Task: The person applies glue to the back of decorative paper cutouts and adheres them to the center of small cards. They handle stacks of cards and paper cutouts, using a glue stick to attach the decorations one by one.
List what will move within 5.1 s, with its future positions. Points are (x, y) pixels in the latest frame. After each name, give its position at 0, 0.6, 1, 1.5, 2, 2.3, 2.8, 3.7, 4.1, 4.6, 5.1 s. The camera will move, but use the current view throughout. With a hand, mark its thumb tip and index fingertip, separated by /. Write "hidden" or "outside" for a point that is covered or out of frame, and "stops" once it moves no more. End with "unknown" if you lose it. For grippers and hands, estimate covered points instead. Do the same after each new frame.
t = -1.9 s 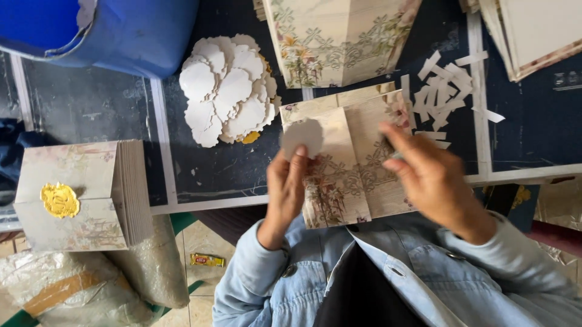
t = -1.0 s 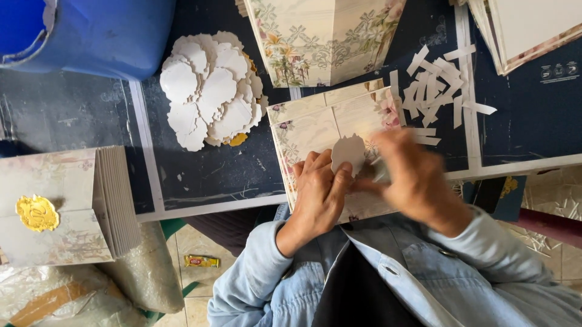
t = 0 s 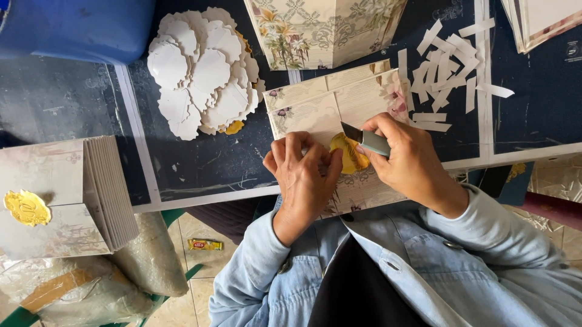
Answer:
mint green craft knife: (371, 142) outside outside (465, 119) (356, 154) (350, 158) (358, 155) (370, 152) (404, 152) (440, 191) (506, 155)
floral gatefold card: (327, 18) outside outside (354, 130) (341, 159) stops
gold seal cutout with white back: hidden (174, 62) (201, 74) (192, 82) (307, 135) (340, 149) (349, 153) (338, 162) (352, 165) (432, 136) (353, 192)
white tape backing strip: hidden hidden hidden hidden hidden hidden (415, 77) (398, 72) stops
left hand: (340, 153)/(320, 170) (190, 67)/(155, 66) (184, 77)/(180, 82) (197, 81)/(172, 94) (308, 139)/(303, 126) (340, 157)/(333, 169) (335, 150)/(328, 179) (327, 158)/(315, 168) (338, 173)/(328, 174) (266, 172)/(262, 176) (323, 196)/(327, 198)
right hand: (362, 144)/(363, 132) outside outside (431, 117)/(443, 111) (362, 165)/(356, 133) (352, 162)/(340, 139) (424, 121)/(432, 80) (356, 151)/(355, 135) (373, 150)/(379, 148) (456, 153)/(446, 157) (467, 138)/(490, 121)

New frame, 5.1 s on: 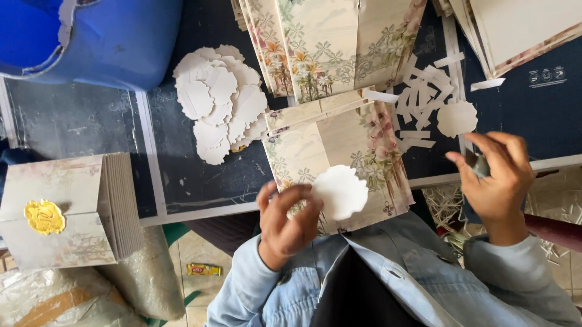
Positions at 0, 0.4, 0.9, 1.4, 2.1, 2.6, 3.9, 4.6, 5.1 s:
mint green craft knife: (481, 165) (381, 168) (360, 173) (383, 139) (522, 34) (445, 33) (431, 102) (354, 162) (363, 161)
floral gatefold card: (355, 38) (355, 38) (355, 38) (355, 38) (395, 39) (354, 19) (340, 165) stops
gold seal cutout with white back: (339, 192) (334, 168) (327, 173) (334, 170) (334, 170) (334, 170) hidden hidden hidden
gold seal cutout with white back: hidden hidden hidden hidden hidden hidden (335, 152) (347, 152) (344, 147)
left hand: (315, 200)/(319, 202) (317, 175)/(313, 178) (320, 171)/(305, 186) (321, 173)/(304, 183) (300, 152)/(291, 143) (299, 60)/(273, 35) (329, 163)/(329, 167) (345, 169)/(344, 174) (336, 162)/(327, 127)
right hand: (447, 151)/(464, 136) (355, 165)/(352, 154) (353, 171)/(339, 154) (364, 134)/(365, 124) (490, 17)/(498, 24) (409, 35)/(414, 27) (405, 101)/(410, 87) (357, 168)/(348, 138) (400, 136)/(416, 95)

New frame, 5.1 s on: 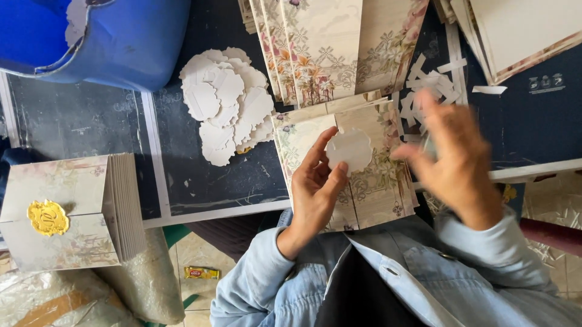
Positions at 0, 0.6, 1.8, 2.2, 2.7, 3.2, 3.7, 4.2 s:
mint green craft knife: (369, 165) (378, 164) (449, 29) (469, 142) (360, 171) (449, 98) (409, 183) (385, 169)
floral gatefold card: (355, 44) (355, 44) (376, 38) (380, 130) (350, 172) stops
gold seal cutout with white back: (349, 151) (349, 172) (350, 174) hidden hidden hidden hidden hidden
gold seal cutout with white back: hidden hidden (202, 101) (201, 119) (347, 159) (335, 159) (359, 175) (355, 174)
left hand: (344, 165)/(334, 131) (331, 169)/(324, 177) (217, 108)/(186, 112) (209, 116)/(199, 121) (350, 175)/(346, 170) (341, 170)/(336, 173) (359, 191)/(336, 153) (342, 170)/(328, 181)
right hand: (405, 141)/(422, 101) (359, 163)/(360, 150) (408, 30)/(431, 25) (435, 135)/(453, 147) (363, 181)/(361, 156) (443, 110)/(451, 84) (374, 180)/(369, 168) (375, 168)/(372, 152)

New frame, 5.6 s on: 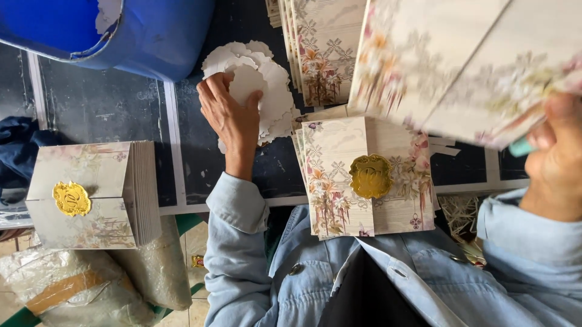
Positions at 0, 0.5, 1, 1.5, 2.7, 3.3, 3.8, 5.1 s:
mint green craft knife: (522, 146) (458, 176) (470, 172) (385, 170) (447, 163) (414, 167) (413, 163) (459, 26)
floral gatefold card: (468, 59) (370, 176) stops
floral gatefold card: (336, 44) (336, 44) (336, 44) (336, 44) (336, 44) (336, 44) (336, 44) (384, 39)
gold seal cutout with white back: (246, 84) (248, 85) (248, 98) (365, 157) (395, 156) (377, 177) (378, 180) (373, 180)
left hand: (258, 96)/(230, 82) (255, 95)/(240, 95) (259, 112)/(246, 119) (376, 174)/(376, 194) (377, 180)/(373, 178) (365, 182)/(355, 190) (368, 197)/(361, 193) (243, 120)/(223, 116)
right hand: (552, 97)/(547, 113) (429, 181)/(442, 168) (455, 180)/(462, 145) (388, 183)/(379, 146) (415, 162)/(414, 150) (392, 175)/(392, 154) (390, 177)/(389, 161) (417, 33)/(437, 24)

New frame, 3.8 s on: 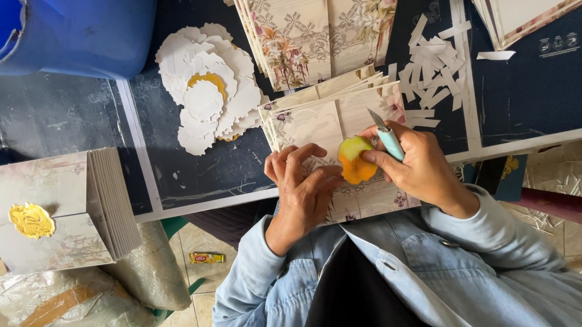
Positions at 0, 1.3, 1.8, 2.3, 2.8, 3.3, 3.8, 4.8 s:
mint green craft knife: (388, 139) outside (508, 72) (335, 157) (434, 75) (383, 161) (367, 148) outside
floral gatefold card: (327, 27) (346, 3) (396, 68) (335, 158) stops
floral gatefold card: hidden hidden hidden (346, 18) (346, 18) (346, 18) (346, 18) outside
gold seal cutout with white back: (204, 99) (206, 106) (185, 118) (318, 139) (327, 133) (339, 150) (338, 160) (341, 157)
left hand: (344, 181)/(337, 177) (208, 111)/(184, 109) (197, 124)/(182, 113) (306, 161)/(326, 166) (318, 153)/(329, 171) (333, 166)/(325, 143) (325, 163)/(314, 176) (218, 110)/(190, 111)
right hand: (365, 156)/(364, 139) outside (463, 81)/(484, 65) (348, 167)/(341, 132) (424, 95)/(427, 60) (357, 161)/(354, 148) (352, 151)/(351, 138) outside

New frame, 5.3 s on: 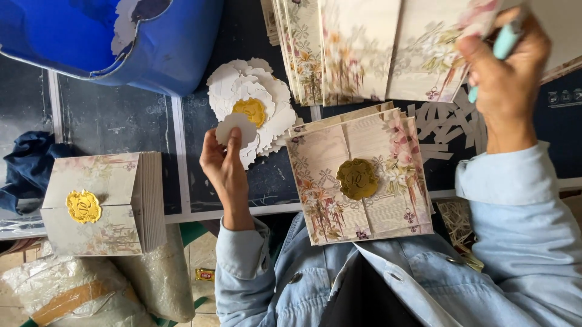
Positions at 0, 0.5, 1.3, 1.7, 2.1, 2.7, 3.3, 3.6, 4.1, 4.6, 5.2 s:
mint green craft knife: (505, 42) (432, 161) (442, 117) (378, 181) (392, 171) (379, 163) (508, 39) (490, 135) (454, 164) (348, 166) (459, 143)
floral gatefold card: (398, 38) (359, 186) (356, 182) (356, 182) (356, 182) (356, 182) (356, 182) (356, 182) hidden hidden hidden
floral gatefold card: hidden (380, 61) (380, 61) (380, 61) (380, 61) (380, 61) (410, 40) (386, 138) (357, 188) stops
gold seal cutout with white back: (236, 131) (282, 148) (367, 148) (376, 149) (363, 185) (360, 184) (362, 183) hidden hidden hidden hidden
gold seal cutout with white back: (249, 113) (249, 113) (249, 113) (249, 113) (249, 113) (249, 113) (242, 107) (239, 108) (221, 135) (342, 156) (353, 160)
left hand: (235, 130)/(233, 132) (271, 163)/(284, 149) (357, 165)/(367, 154) (371, 175)/(376, 168) (346, 181)/(336, 191) (340, 176)/(322, 188) (262, 117)/(229, 102) (257, 116)/(221, 91) (216, 142)/(199, 128) (327, 170)/(343, 157) (343, 171)/(355, 187)
right hand: (460, 36)/(482, 38) (412, 175)/(417, 152) (439, 130)/(445, 99) (365, 175)/(373, 156) (374, 173)/(376, 168) (371, 164)/(378, 155) (461, 42)/(479, 43) (456, 140)/(464, 140) (431, 177)/(436, 160) (355, 183)/(351, 150) (432, 143)/(452, 100)

